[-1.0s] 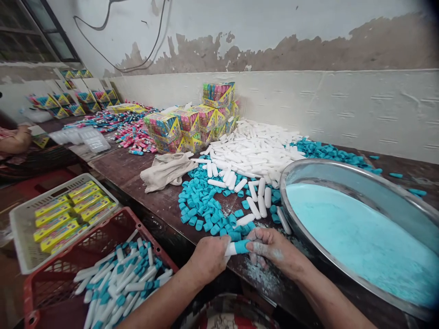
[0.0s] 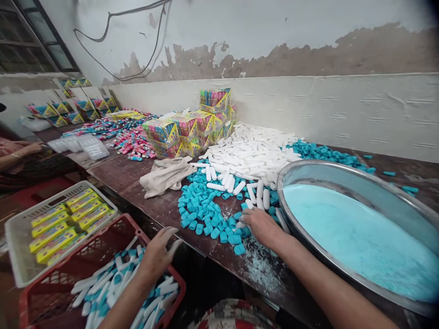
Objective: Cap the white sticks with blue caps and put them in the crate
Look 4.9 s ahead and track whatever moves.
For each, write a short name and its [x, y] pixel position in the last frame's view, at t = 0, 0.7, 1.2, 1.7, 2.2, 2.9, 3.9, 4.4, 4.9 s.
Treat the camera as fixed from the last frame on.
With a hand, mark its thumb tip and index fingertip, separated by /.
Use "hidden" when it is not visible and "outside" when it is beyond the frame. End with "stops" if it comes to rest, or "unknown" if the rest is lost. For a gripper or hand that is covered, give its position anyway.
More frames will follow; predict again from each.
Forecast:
white plastic stick: [241, 224] [261, 239] [385, 254] hidden hidden hidden [374, 237] [288, 223] [213, 226]
left hand: [180, 239]/[179, 231] [262, 249]/[262, 247] [254, 252]/[253, 241] [240, 244]/[241, 234] unknown
right hand: [247, 222]/[244, 228] [278, 242]/[275, 227] [369, 256]/[353, 250] [336, 242]/[336, 246] [341, 234]/[338, 240] [328, 235]/[329, 242] [384, 249]/[361, 224] [348, 264]/[343, 241] [230, 195]/[228, 199]

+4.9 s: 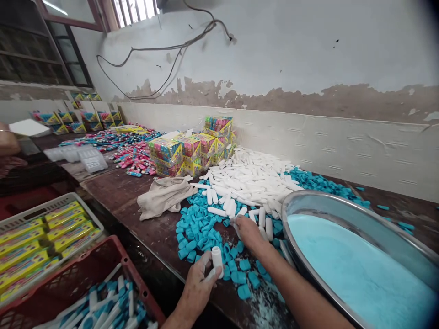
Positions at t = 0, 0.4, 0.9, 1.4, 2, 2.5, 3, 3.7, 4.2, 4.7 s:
white plastic stick: [217, 260] [212, 258] [219, 268] [212, 269] [225, 280] [231, 302] [234, 303] [239, 301] [242, 310] hidden
blue cap: hidden hidden [236, 253] [236, 296] [248, 285] [244, 295] [246, 300] [247, 300] [250, 310] hidden
left hand: [222, 264]/[220, 266] [216, 262]/[217, 263] [222, 274]/[223, 277] [216, 275]/[217, 277] [229, 289]/[232, 290] [228, 314]/[227, 320] [232, 309]/[228, 302] [230, 301]/[231, 297] [239, 319]/[236, 321] unknown
right hand: [233, 222]/[230, 226] [224, 227]/[225, 226] [240, 254]/[237, 252] [243, 292]/[241, 300] [255, 282]/[251, 286] [248, 292]/[250, 302] [246, 299]/[251, 302] [246, 297]/[252, 306] [266, 320]/[254, 306] [256, 276]/[247, 267]

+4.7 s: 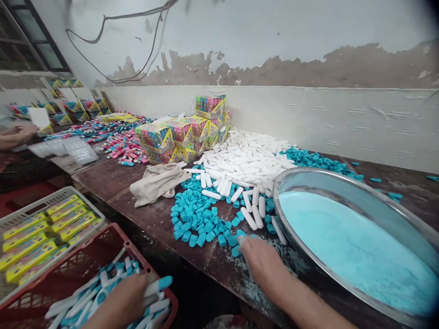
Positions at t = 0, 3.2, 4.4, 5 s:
white plastic stick: hidden hidden [342, 241] [315, 220]
right hand: [246, 249]/[238, 242] [320, 241]/[316, 248] [400, 286]/[373, 265] [391, 279]/[377, 273]

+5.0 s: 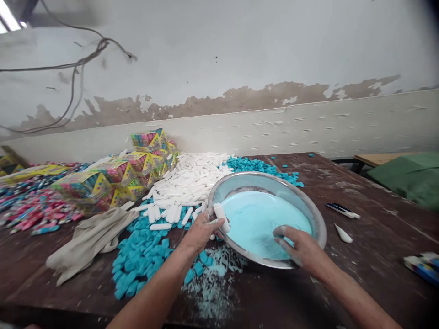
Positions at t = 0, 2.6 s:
white plastic stick: [222, 218] outside
beige cloth: [91, 239] outside
left hand: [226, 218]/[226, 217] outside
right hand: [279, 238]/[275, 238] [111, 286]/[113, 258]

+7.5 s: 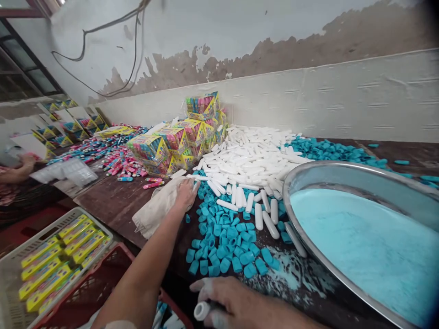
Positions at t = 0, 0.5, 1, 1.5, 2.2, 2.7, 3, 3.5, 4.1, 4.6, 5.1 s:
white plastic stick: [202, 310] [219, 273] [245, 283] [273, 293] [225, 295] [222, 294] [226, 308] outside [212, 305] [235, 326] outside
blue cap: hidden hidden hidden hidden hidden [232, 274] [239, 290] outside [258, 316] [257, 301] outside
beige cloth: [161, 206] [142, 212] [165, 203] stops
left hand: [204, 183]/[202, 178] [186, 185]/[187, 184] [222, 200]/[222, 193] [211, 243]/[209, 224] [233, 303]/[236, 300] [225, 303]/[232, 300] [231, 322]/[240, 320] outside [219, 308]/[226, 310] outside outside
right hand: [219, 312]/[204, 312] [218, 266]/[215, 265] unknown

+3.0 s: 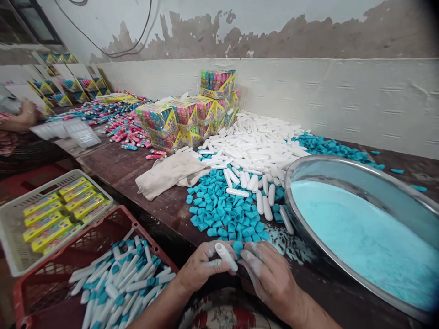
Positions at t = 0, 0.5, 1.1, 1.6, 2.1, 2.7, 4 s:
white plastic stick: [226, 257] [230, 274] [212, 256] [232, 270] [245, 287] [255, 287] [258, 292]
blue cap: [237, 247] [249, 280] [250, 267] [251, 257] [261, 279] [276, 285] [277, 296]
left hand: [231, 265]/[236, 266] [235, 283]/[240, 284] [218, 258]/[223, 261] [238, 279]/[247, 279] [252, 303]/[260, 301] [260, 301]/[258, 308] [258, 299]/[253, 291]
right hand: [248, 264]/[239, 255] [257, 273]/[259, 279] [248, 245]/[238, 237] [264, 271]/[255, 262] [268, 284]/[263, 270] [280, 281]/[281, 283] [271, 295]/[284, 305]

